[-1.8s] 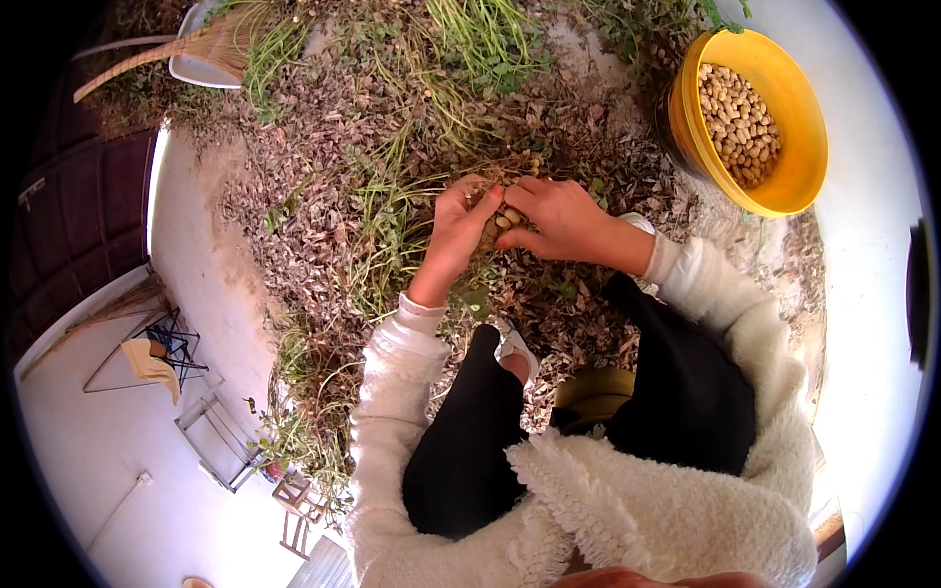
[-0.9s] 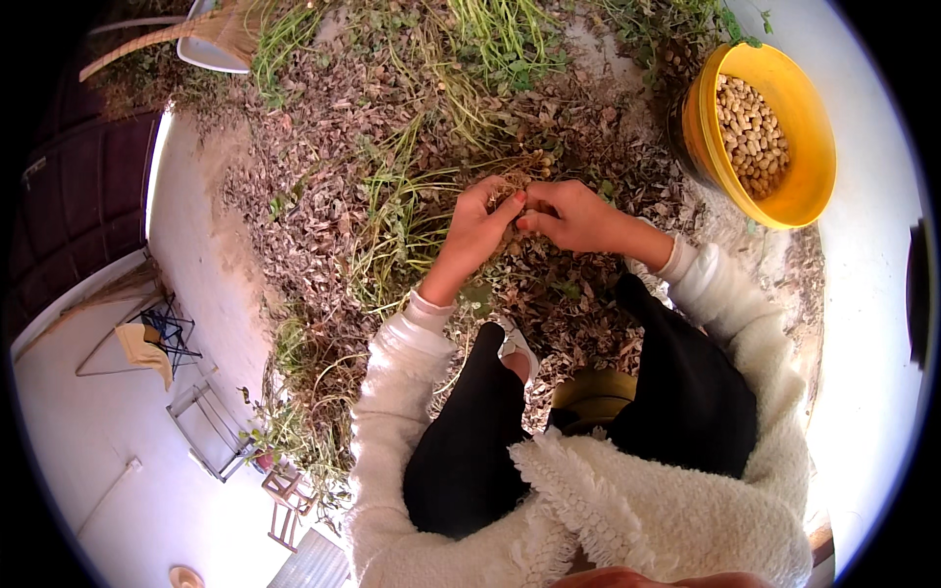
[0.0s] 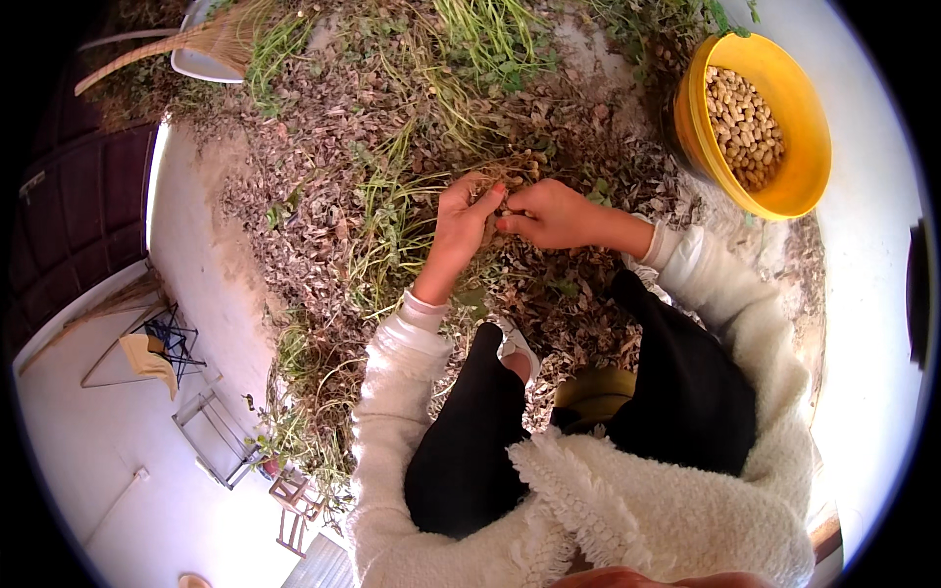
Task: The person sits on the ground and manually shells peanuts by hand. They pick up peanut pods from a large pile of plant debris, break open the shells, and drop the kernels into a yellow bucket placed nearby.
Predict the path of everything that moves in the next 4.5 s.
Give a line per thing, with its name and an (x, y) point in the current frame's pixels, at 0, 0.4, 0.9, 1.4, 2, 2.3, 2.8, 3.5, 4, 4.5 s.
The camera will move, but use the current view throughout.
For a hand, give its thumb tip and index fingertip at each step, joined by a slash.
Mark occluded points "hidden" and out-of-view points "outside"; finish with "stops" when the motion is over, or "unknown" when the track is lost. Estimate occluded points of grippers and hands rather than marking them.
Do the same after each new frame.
uprooted peanut plant: (496, 203) (492, 201) (496, 208) (492, 212) (464, 216) (470, 215) (482, 206) (488, 203) stops
left hand: (498, 185)/(501, 188) (499, 187)/(502, 191) (486, 176)/(495, 170) (490, 177)/(496, 170) (458, 170)/(464, 168) (469, 176)/(473, 169) (493, 201)/(488, 183) (508, 216)/(508, 209) (515, 212)/(515, 208) (507, 203)/(513, 201)
right hand: (504, 228)/(524, 221) (499, 216)/(525, 226) (530, 198)/(550, 220) (517, 217)/(536, 230) (583, 164)/(581, 133) (497, 227)/(515, 212) (504, 197)/(519, 208) (505, 187)/(519, 218) (505, 177)/(520, 219) (504, 170)/(525, 218)

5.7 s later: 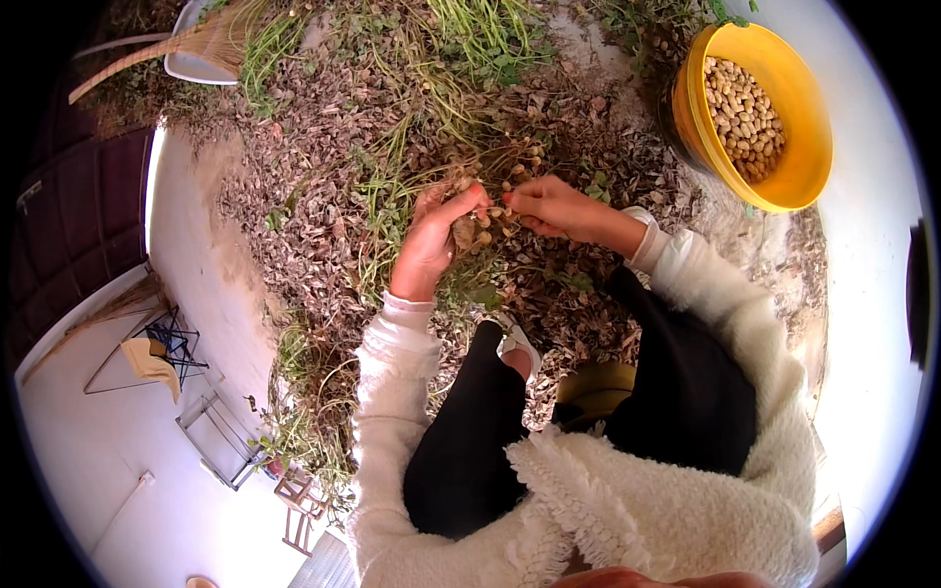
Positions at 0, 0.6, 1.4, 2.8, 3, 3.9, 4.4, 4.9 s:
uprooted peanut plant: (473, 218) (479, 200) (479, 207) (500, 181) (496, 181) (473, 192) (505, 195) (492, 169)
left hand: (475, 189)/(480, 190) (504, 203)/(507, 203) (499, 156)/(499, 159) (516, 201)/(519, 189) (512, 194)/(513, 179) (473, 142)/(485, 147) (514, 212)/(514, 166) (520, 192)/(534, 168)
right hand: (510, 194)/(517, 211) (535, 154)/(533, 153) (503, 215)/(510, 198) (519, 190)/(536, 206) (526, 188)/(542, 209) (495, 201)/(507, 180) (527, 201)/(535, 192) (538, 196)/(541, 201)

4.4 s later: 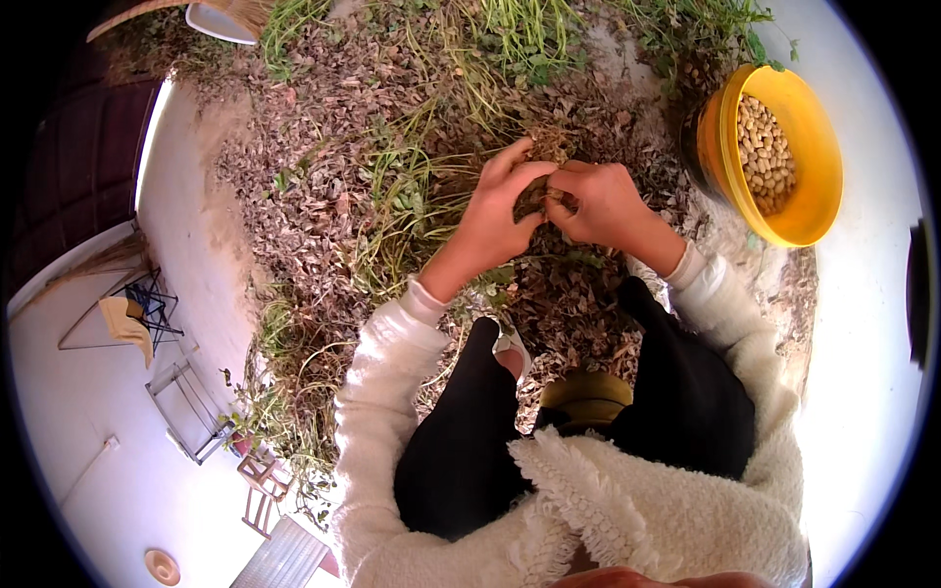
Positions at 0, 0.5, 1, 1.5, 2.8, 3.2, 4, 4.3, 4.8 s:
uprooted peanut plant: (529, 191) (527, 161) (519, 171) (520, 181) (464, 195) (439, 213) (510, 273) stops
peanut plant with long green stems: hidden hidden hidden hidden (520, 168) (520, 168) (520, 168) (520, 175) (482, 164)
left hand: (538, 209)/(548, 164) (548, 191)/(566, 169) (539, 213)/(546, 191) (511, 194)/(511, 182) (436, 169)/(451, 188) (387, 204)/(408, 184) (521, 210)/(526, 183) (523, 200)/(518, 189) (491, 186)/(493, 165)
right hand: (554, 200)/(563, 193) (567, 197)/(568, 203) (555, 213)/(562, 215) (539, 219)/(563, 231) (640, 165)/(634, 165) (791, 147)/(796, 134) (561, 275)/(555, 276) (559, 262)/(552, 252) (565, 181)/(561, 169)

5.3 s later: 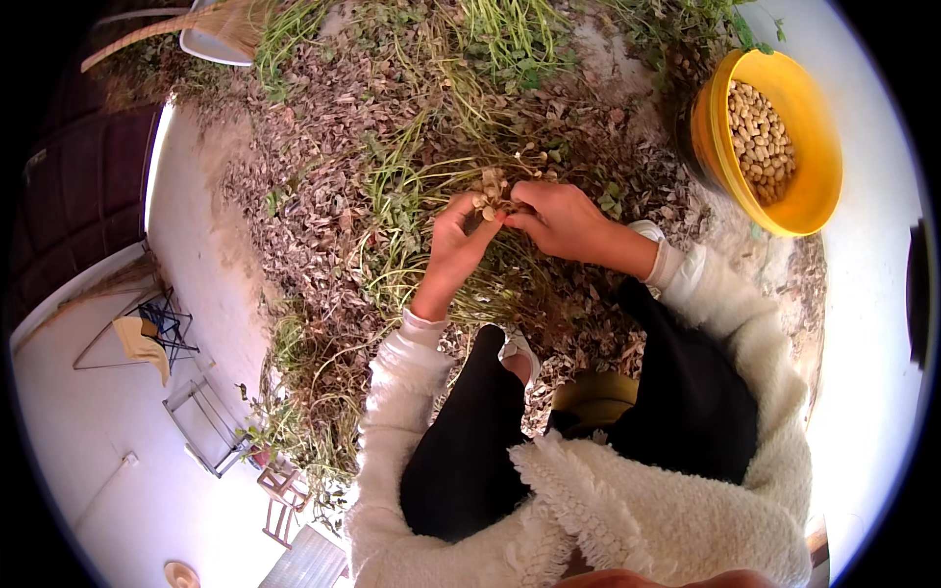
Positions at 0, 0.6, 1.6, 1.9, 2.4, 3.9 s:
peanut plant with long green stems: (478, 196) (479, 210) (491, 229) (491, 231) (496, 232) (471, 225)
left hand: (500, 218)/(499, 206) (519, 220)/(504, 216) (526, 249)/(514, 236) (527, 248)/(518, 240) (527, 242)/(516, 231) (527, 238)/(526, 234)
right hand: (512, 221)/(525, 207) (547, 210)/(552, 208) (557, 220)/(560, 211) (563, 219)/(560, 211) (547, 160)/(565, 170) (517, 235)/(535, 224)

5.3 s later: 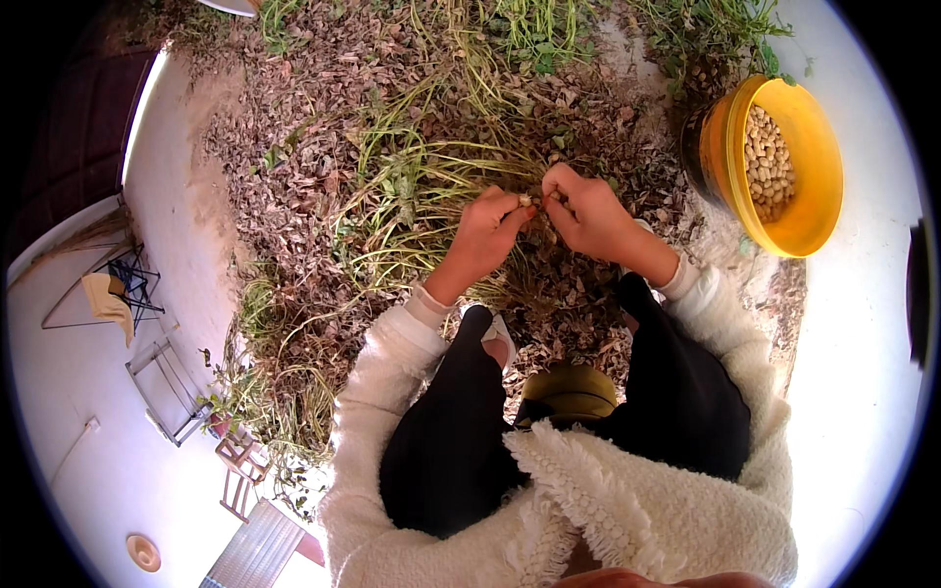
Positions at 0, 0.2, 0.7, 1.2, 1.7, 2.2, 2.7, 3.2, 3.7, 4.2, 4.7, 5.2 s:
peanut plant with long green stems: (478, 198) (479, 199) (477, 196) (480, 193) (483, 199) (472, 185) (455, 186) (470, 185) (475, 184) (462, 186) (474, 185) (472, 187)
handful of peanut pods: hidden hidden hidden hidden hidden hidden hidden hidden (568, 231) (640, 175) hidden hidden
left hand: (527, 212)/(526, 216) (531, 209)/(523, 218) (522, 211)/(524, 214) (528, 211)/(520, 216) (487, 212)/(486, 199) (468, 200)/(469, 186) (544, 227)/(549, 164) (564, 241)/(554, 229) (555, 214)/(552, 234) (535, 199)/(538, 222) (549, 231)/(554, 229) (541, 220)/(538, 219)
right hand: (548, 202)/(549, 195) (548, 185)/(550, 185) (528, 205)/(527, 198) (533, 189)/(527, 190) (781, 149)/(787, 144) (529, 241)/(519, 215) (567, 209)/(572, 197) (572, 215)/(577, 208) (568, 198)/(567, 224) (648, 169)/(632, 184) (545, 204)/(566, 226) (769, 137)/(761, 134)

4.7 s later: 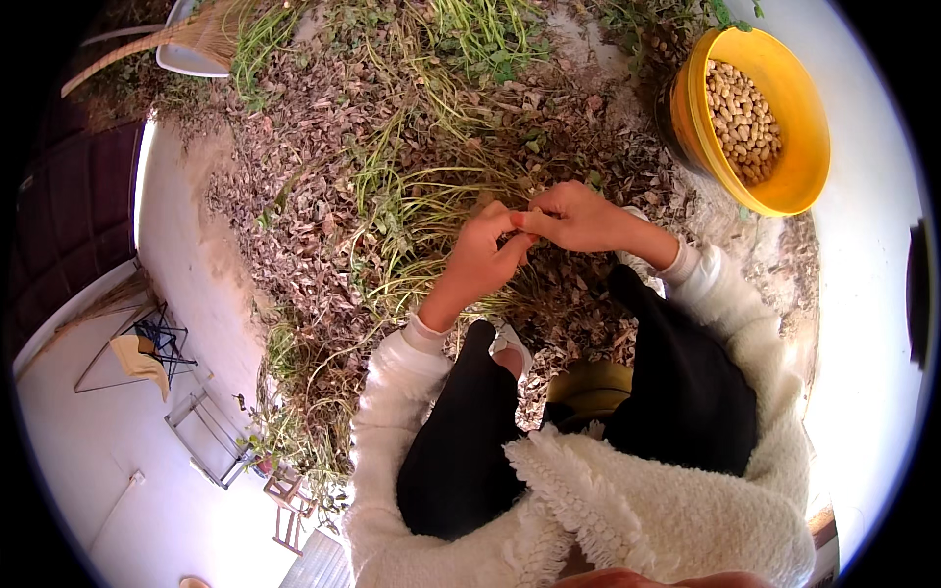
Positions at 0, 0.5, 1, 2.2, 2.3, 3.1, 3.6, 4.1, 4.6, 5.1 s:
peanut plant with long green stems: (448, 209) (450, 210) (453, 206) (443, 238) (429, 239) (430, 243) (431, 245) (463, 235) (440, 239) (202, 286)
left hand: (530, 239)/(535, 236) (522, 229)/(519, 229) (527, 237)/(518, 183) (518, 248)/(516, 249) (493, 229)/(491, 229) (489, 243)/(495, 242) (466, 244)/(473, 230) (479, 310)/(481, 229) (468, 289)/(457, 235) (240, 338)/(238, 332)
right hand: (518, 215)/(546, 230) (734, 93)/(727, 93) (557, 234)/(545, 216) (577, 209)/(581, 211) (560, 210)/(568, 222) (514, 247)/(530, 246) (605, 133)/(604, 156) (780, 111)/(789, 105) (685, 115)/(680, 90) (619, 139)/(607, 125)

